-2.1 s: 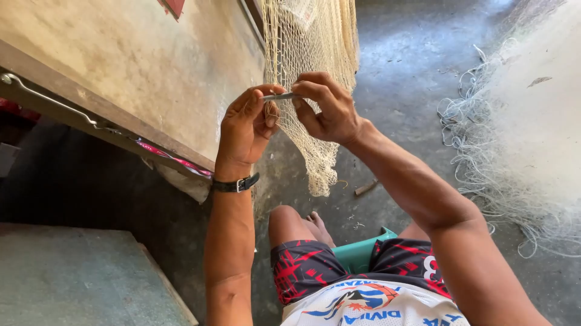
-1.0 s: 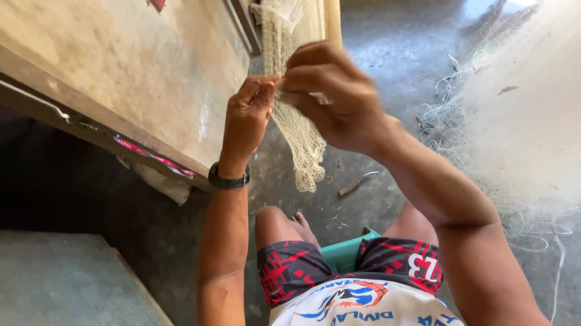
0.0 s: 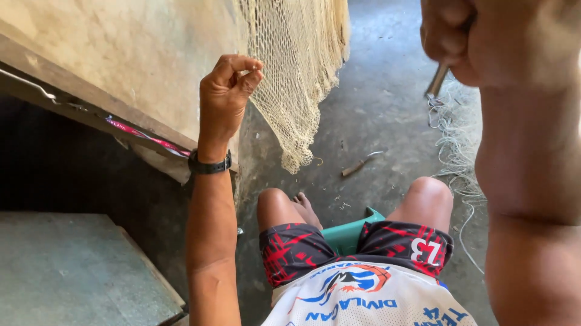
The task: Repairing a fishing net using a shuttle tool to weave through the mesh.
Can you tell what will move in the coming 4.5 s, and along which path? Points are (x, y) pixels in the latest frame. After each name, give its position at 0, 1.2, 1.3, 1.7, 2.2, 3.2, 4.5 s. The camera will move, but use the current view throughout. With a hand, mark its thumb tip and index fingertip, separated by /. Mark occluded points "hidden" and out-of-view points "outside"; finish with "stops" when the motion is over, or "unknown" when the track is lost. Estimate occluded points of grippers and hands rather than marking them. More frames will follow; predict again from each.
grey netting shuttle: (440, 74) (230, 254) (212, 270) (263, 43) (244, 43) (259, 53) (324, 97)
beige fishing net: (290, 72) (286, 41) (282, 42) (286, 63) (280, 73) (282, 56) (300, 47)
left hand: (259, 73)/(259, 69) (221, 59)/(220, 59) (219, 63)/(219, 63) (220, 80)/(220, 78) (212, 90)/(214, 90) (233, 87)/(234, 88) (246, 75)/(241, 72)
right hand: outside/(466, 26) (229, 307)/(205, 302) (265, 237)/(216, 244) (269, 51)/(266, 38) (248, 44)/(242, 37) (258, 49)/(253, 49) (288, 94)/(290, 92)

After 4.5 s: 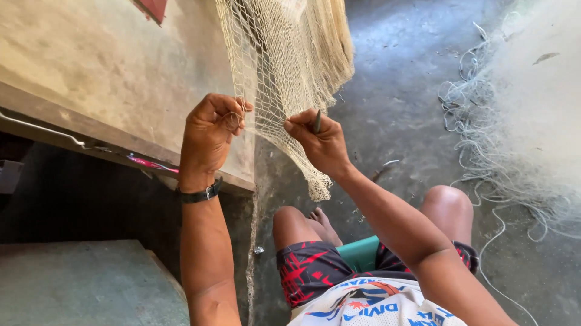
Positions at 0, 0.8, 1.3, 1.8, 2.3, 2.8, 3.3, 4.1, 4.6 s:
grey netting shuttle: (318, 124) (365, 110) (366, 112) (351, 100) (335, 93) (256, 66) (240, 62) (213, 135) (248, 141)
beige fishing net: (289, 81) (324, 63) (311, 74) (295, 70) (284, 70) (273, 86) (265, 91) (259, 52) (274, 65)
left hand: (242, 113)/(236, 111) (290, 98)/(277, 93) (272, 105)/(261, 104) (253, 109)/(242, 111) (246, 110)/(233, 115) (219, 117)/(210, 123) (211, 121)/(203, 127) (202, 131)/(190, 131) (221, 132)/(208, 115)
right hand: (283, 125)/(285, 122) (336, 113)/(337, 111) (341, 112)/(339, 110) (325, 103)/(325, 99) (314, 100)/(314, 94) (264, 75)/(240, 68) (235, 80)/(220, 79) (210, 141)/(198, 145) (276, 186)/(264, 181)

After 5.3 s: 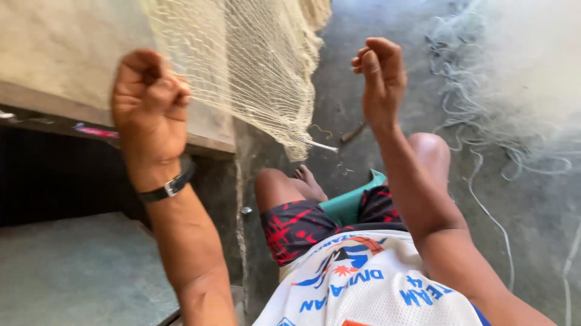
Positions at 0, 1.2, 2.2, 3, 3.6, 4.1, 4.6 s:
grey netting shuttle: (320, 146) (329, 141) hidden (231, 65) (191, 56) (270, 28) outside
beige fishing net: (254, 59) (253, 66) (231, 36) (232, 33) (235, 12) (221, 26) (227, 35)
left hand: (172, 71)/(154, 55) (155, 71)/(137, 55) (177, 72)/(155, 51) (145, 65)/(153, 51) (148, 61)/(158, 42) (153, 55)/(155, 44) (147, 43)/(152, 35)
right hand: (365, 53)/(365, 42) (331, 153)/(333, 129) (500, 205)/(516, 199) (234, 76)/(232, 68) (195, 69)/(191, 33) (275, 17)/(270, 12) outside

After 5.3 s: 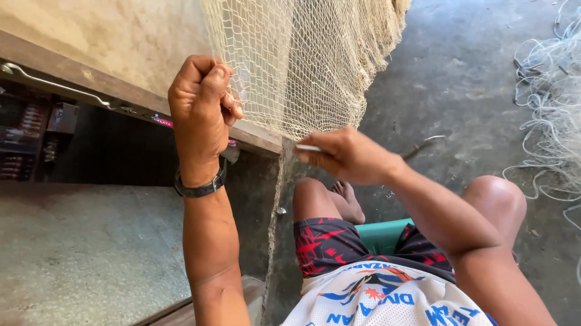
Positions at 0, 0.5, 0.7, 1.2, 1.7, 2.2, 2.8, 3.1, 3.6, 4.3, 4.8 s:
grey netting shuttle: (313, 149) (334, 149) (340, 167) (334, 200) (353, 230) (361, 232) (377, 240) (393, 228) (436, 175) (442, 172) (439, 207)
beige fishing net: (304, 62) (296, 68) (291, 69) (293, 67) (295, 72) (295, 64) (298, 65) (295, 61) (287, 57) (278, 59) (282, 58)
left hand: (221, 68)/(228, 77) (205, 67)/(212, 75) (200, 64)/(205, 69) (190, 60)/(197, 66) (179, 66)/(187, 73) (167, 77)/(176, 80) (190, 81)/(187, 82) (188, 76)/(189, 85) (158, 73)/(163, 88) (123, 61)/(139, 78) (137, 62)/(151, 79)
right hand: (305, 156)/(298, 144) (321, 156)/(319, 159) (326, 171)/(318, 169) (322, 201)/(316, 196) (337, 224)/(329, 222) (344, 229)/(335, 226) (362, 239)/(350, 230) (373, 225)/(362, 221) (408, 178)/(396, 172) (418, 181)/(404, 180) (414, 220)/(404, 221)

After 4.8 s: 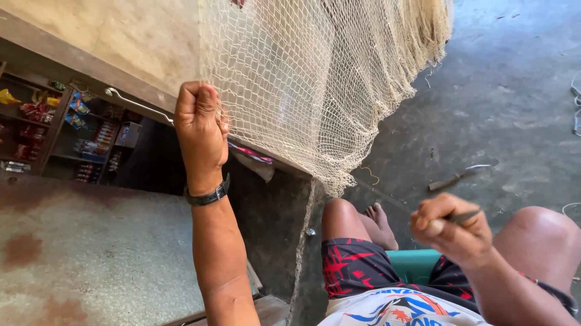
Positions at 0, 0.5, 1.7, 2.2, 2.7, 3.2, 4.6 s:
grey netting shuttle: (457, 218) (395, 322) hidden (334, 78) (328, 81) (303, 112) (350, 96)
beige fishing net: (316, 83) (331, 80) (360, 67) (351, 92) (342, 96) (358, 56) (366, 52)
left hand: (206, 86)/(214, 99) (239, 112)/(228, 107) (274, 93)/(285, 93) (281, 93)/(294, 93) (279, 96)/(295, 91) (295, 95)/(309, 93) (302, 88)/(316, 81)
right hand: (432, 229)/(423, 230) outside/(356, 319) (352, 166)/(325, 160) (334, 82)/(335, 71) (326, 86)/(325, 75) (317, 113)/(305, 101) (359, 97)/(347, 91)

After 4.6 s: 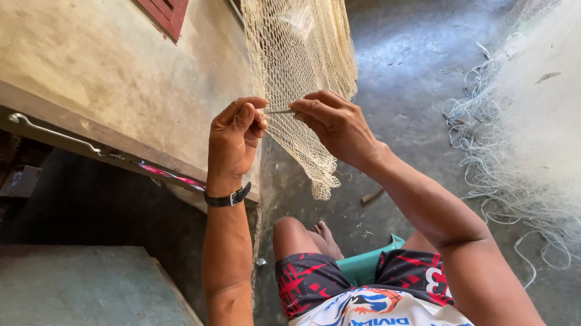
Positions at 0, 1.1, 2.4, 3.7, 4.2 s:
grey netting shuttle: (293, 111) hidden (384, 102) (200, 263) (287, 98)
beige fishing net: (301, 77) (303, 89) (301, 90) (304, 79) (303, 67)
left hand: (248, 107)/(261, 101) (255, 110)/(267, 104) (278, 123)/(276, 113) (253, 110)/(260, 110) (243, 105)/(250, 106)
right hand: (300, 112)/(290, 106) (366, 188)/(364, 202) (354, 114)/(335, 105) (218, 275)/(196, 253) (287, 100)/(281, 92)

